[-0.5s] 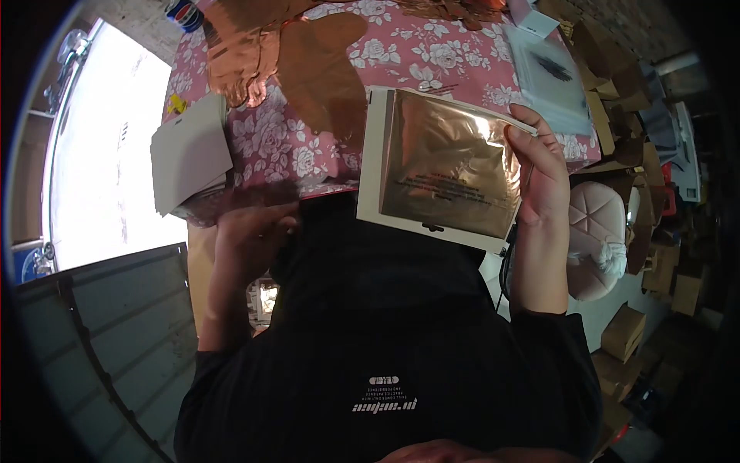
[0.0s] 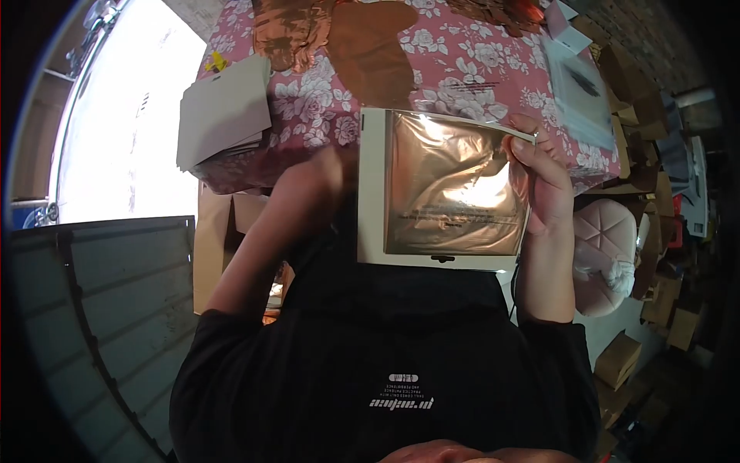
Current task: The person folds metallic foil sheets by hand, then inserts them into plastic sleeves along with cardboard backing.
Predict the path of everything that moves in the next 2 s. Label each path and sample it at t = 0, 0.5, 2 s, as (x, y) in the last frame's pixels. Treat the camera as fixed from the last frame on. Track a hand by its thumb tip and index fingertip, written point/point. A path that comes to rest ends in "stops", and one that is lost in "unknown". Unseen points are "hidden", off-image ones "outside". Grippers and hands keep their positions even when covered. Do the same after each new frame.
plastic sleeve with gold foil and cardboard backing: (445, 189) (405, 204) (377, 201)
left hand: (342, 171)/(344, 154) (346, 146)/(368, 122) (304, 171)/(297, 118)
right hand: (517, 147)/(507, 117) (479, 150)/(476, 124) (421, 172)/(423, 166)

